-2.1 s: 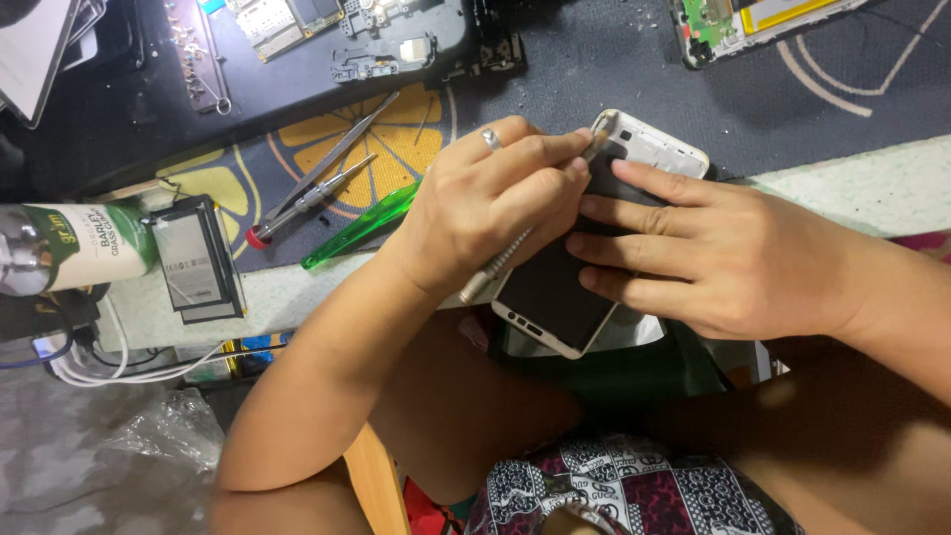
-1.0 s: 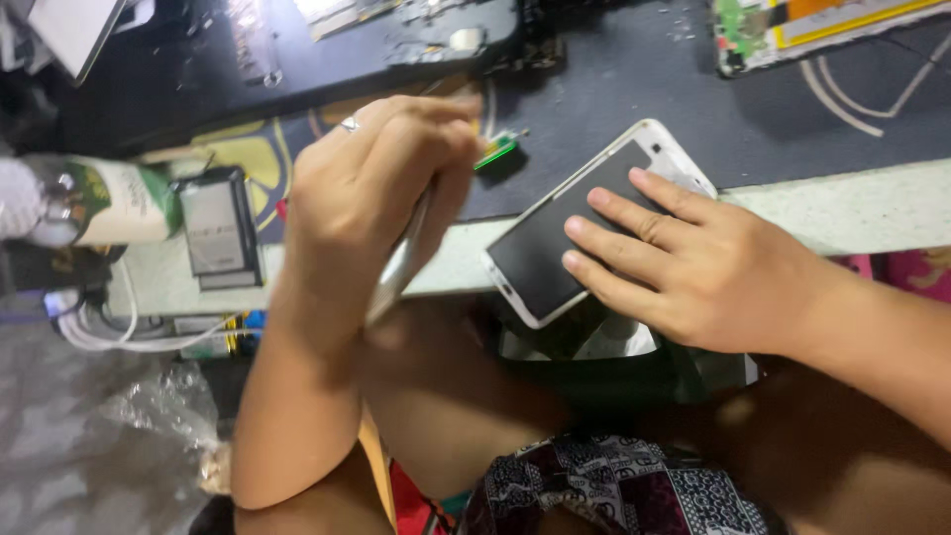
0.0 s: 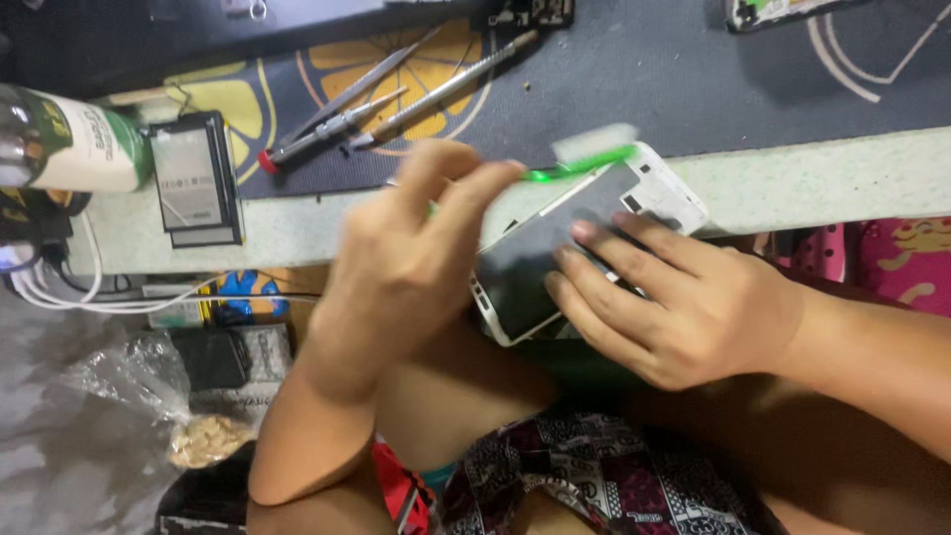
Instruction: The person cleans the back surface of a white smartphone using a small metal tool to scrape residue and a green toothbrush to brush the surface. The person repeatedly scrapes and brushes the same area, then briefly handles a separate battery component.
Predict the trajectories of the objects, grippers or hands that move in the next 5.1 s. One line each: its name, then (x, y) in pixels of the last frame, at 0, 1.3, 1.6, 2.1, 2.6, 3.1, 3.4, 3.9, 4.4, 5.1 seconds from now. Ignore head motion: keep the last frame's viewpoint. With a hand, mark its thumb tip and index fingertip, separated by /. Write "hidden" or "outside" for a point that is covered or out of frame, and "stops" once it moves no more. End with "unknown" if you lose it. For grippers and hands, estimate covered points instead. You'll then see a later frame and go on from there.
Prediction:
white smartphone frame: (588, 244) (623, 293) (634, 297) (636, 268) (643, 242) (644, 243) (648, 234) (643, 248) stops
green toothbrush: (532, 175) (591, 257) (450, 306) (568, 258) (576, 261) (486, 298) (637, 185) (497, 291) (501, 274) (506, 275)
left hand: (470, 204)/(494, 179) (532, 298)/(569, 252) (426, 340)/(443, 306) (525, 325)/(551, 251) (510, 313)/(546, 249) (443, 357)/(471, 301) (591, 262)/(608, 200) (440, 349)/(478, 296) (442, 342)/(473, 294) (436, 304)/(464, 275)
right hand: (603, 318)/(569, 275) (639, 352)/(604, 323) (618, 391)/(594, 325) (635, 338)/(602, 307) (648, 315)/(611, 279) (648, 310)/(611, 276) (649, 314)/(619, 285) (648, 312)/(611, 281) stops

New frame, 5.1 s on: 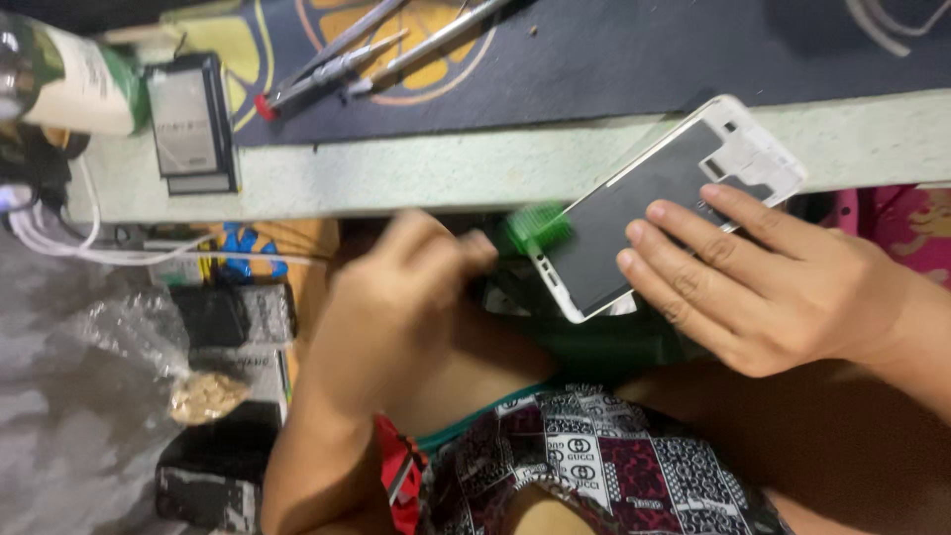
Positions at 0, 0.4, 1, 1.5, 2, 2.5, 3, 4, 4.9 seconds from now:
white smartphone frame: (667, 210) (694, 198) (616, 181) (424, 8) outside (522, 95) (555, 116) (563, 135) (566, 53)
green toothbrush: (520, 233) (687, 126) (478, 186) (227, 93) (238, 74) (335, 59) (378, 54) (334, 203) (447, 229)
left hand: (442, 262)/(474, 232) (612, 219)/(634, 156) (497, 224)/(503, 198) (361, 106)/(331, 49) (361, 95)/(339, 46) (409, 110)/(416, 76) (409, 106)/(386, 38) (304, 281)/(332, 195) (402, 250)/(428, 196)
right hand: (663, 280)/(628, 246) (674, 281)/(645, 262) (639, 284)/(580, 252) (565, 34)/outside (523, 91)/(541, 70) (588, 35)/outside (610, 43)/(594, 54) (602, 74)/(586, 63) outside

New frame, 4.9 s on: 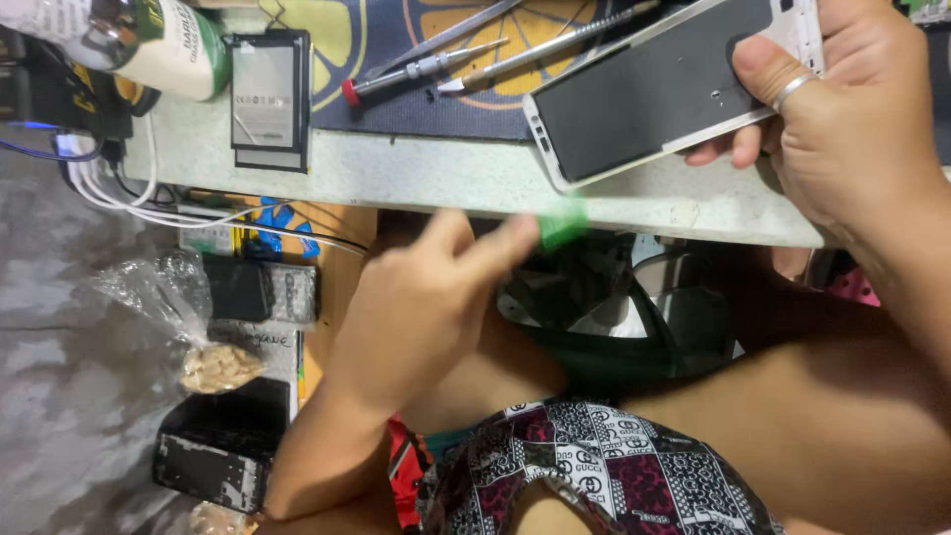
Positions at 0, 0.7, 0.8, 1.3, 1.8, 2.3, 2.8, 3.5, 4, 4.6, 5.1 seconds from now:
white smartphone frame: (676, 80) (657, 80) (656, 88) (675, 75) (702, 58) (701, 120) (716, 179) (688, 170) (705, 135) stops
metal craft knife: (550, 48) (550, 48) (550, 48) (550, 48) (550, 48) (550, 48) (574, 17) (442, 144) (520, 201) (520, 206) (529, 205)
green toothbrush: (547, 229) (566, 176) (656, 166) (465, 173) (551, 130) (458, 27) (434, 56) stops
left hand: (492, 245)/(532, 195) (542, 213)/(578, 165) (599, 205)/(660, 150) (457, 201)/(489, 146) (496, 159)/(561, 109) (436, 31)/outside (517, 72)/(516, 37) (519, 115)/(500, 84) (567, 184)/(541, 168) (571, 178)/(541, 178) (585, 175)/(551, 178)
right hand: (741, 39)/(727, 35) (731, 67)/(735, 10) (730, 78)/outside (720, 66)/(729, 3) (765, 69)/(810, 41) (734, 163)/(764, 93) (738, 175)/(731, 97) (731, 186)/(702, 165) (727, 155)/(716, 132) (726, 145)/(717, 125) (726, 136)/(719, 120)

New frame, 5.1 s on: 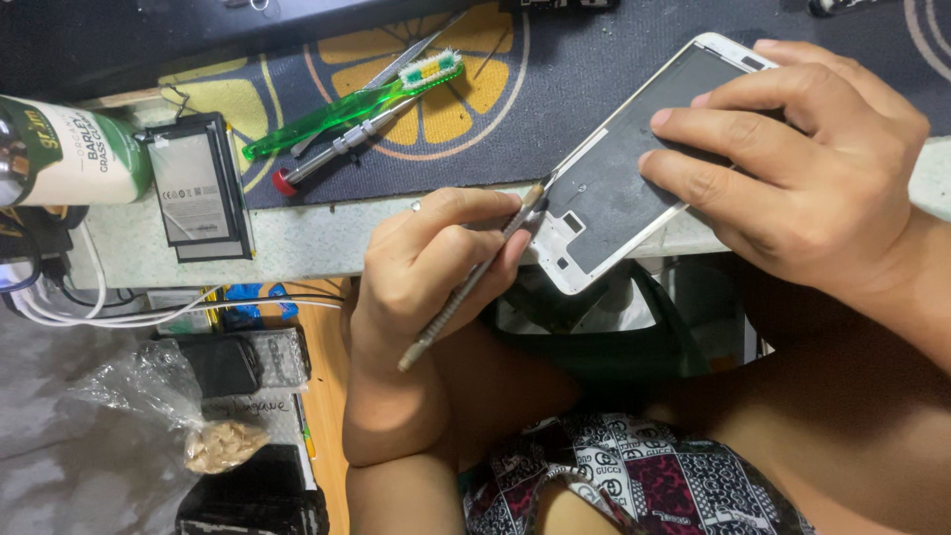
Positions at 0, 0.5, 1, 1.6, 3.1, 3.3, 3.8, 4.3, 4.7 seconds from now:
white smartphone frame: (646, 163) (649, 189) (631, 224) stops
metal craft knife: (475, 273) (535, 256) (509, 299) (542, 280) (515, 300) (541, 278) (542, 284) (568, 251) (583, 244)
left hand: (526, 232)/(489, 247) (581, 208)/(541, 227) (555, 250)/(515, 274) (575, 230)/(544, 253) (555, 250)/(520, 273) (572, 237)/(541, 259) (584, 224)/(554, 251) (596, 211)/(565, 236) (604, 204)/(577, 224)
right hand: (665, 167)/(653, 153) (662, 203)/(654, 173) (646, 234)/(629, 214) (647, 234)/(629, 215) (648, 235)/(634, 215) (651, 227)/(633, 208) (650, 228)/(636, 204) (646, 221)/(636, 201) (652, 224)/(644, 203)

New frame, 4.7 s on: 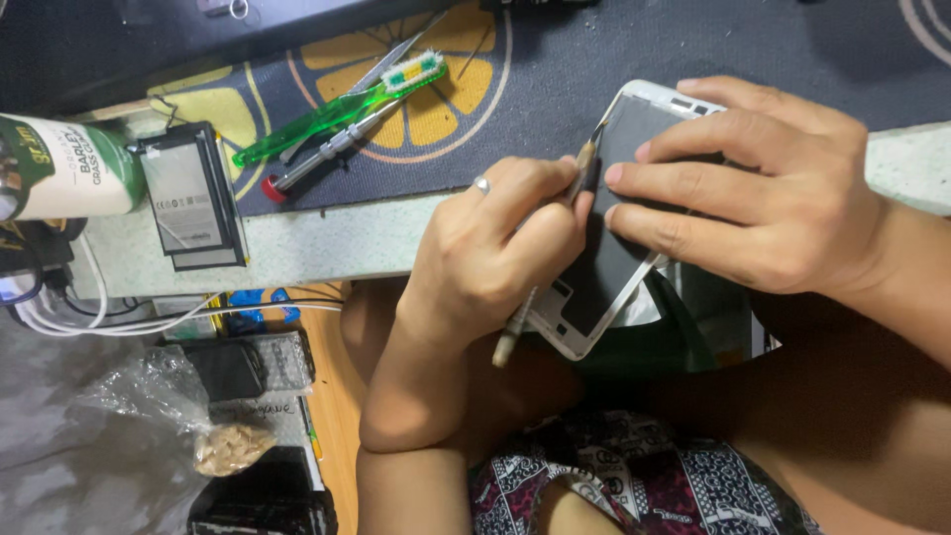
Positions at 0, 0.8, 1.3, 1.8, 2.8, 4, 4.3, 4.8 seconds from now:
metal craft knife: (547, 247) (555, 238) (537, 228) (477, 290) (488, 297) (539, 266) (562, 243) (492, 188)
left hand: (581, 201)/(553, 223) (607, 173)/(578, 195) (586, 160)/(555, 183) (536, 234)/(492, 262) (544, 236)/(496, 269) (580, 209)/(549, 231) (622, 165)/(586, 186) (526, 165)/(521, 150)

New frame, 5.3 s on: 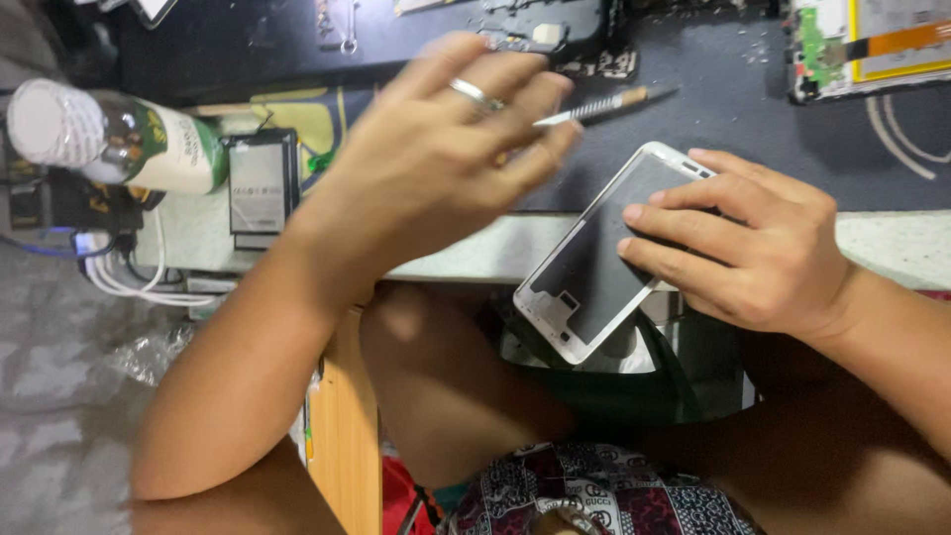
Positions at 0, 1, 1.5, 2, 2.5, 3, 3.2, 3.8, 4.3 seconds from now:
white smartphone frame: (615, 250) (638, 311) (647, 309) (653, 310) (678, 301) (674, 303) (658, 265) (674, 263) (655, 267)
metal craft knife: (582, 113) (566, 141) stops
green toothbrush: (318, 168) (593, 252) (610, 211) (600, 177) (586, 281) (559, 238) (542, 266) (654, 210) (506, 300)
left hand: (513, 164)/(543, 133) (576, 252)/(608, 217) (559, 254)/(590, 224) (572, 192)/(595, 162) (562, 254)/(588, 237) (521, 238)/(537, 229) (508, 302)/(526, 278) (641, 235)/(653, 198) (463, 332)/(498, 294)
right hand: (645, 259)/(627, 238) (658, 304)/(641, 294) (663, 311)/(652, 300) (663, 302)/(659, 294) (691, 307)/(678, 291) (693, 309)/(676, 291) (693, 269)/(667, 261) (684, 280)/(662, 260) (679, 276)/(661, 255)

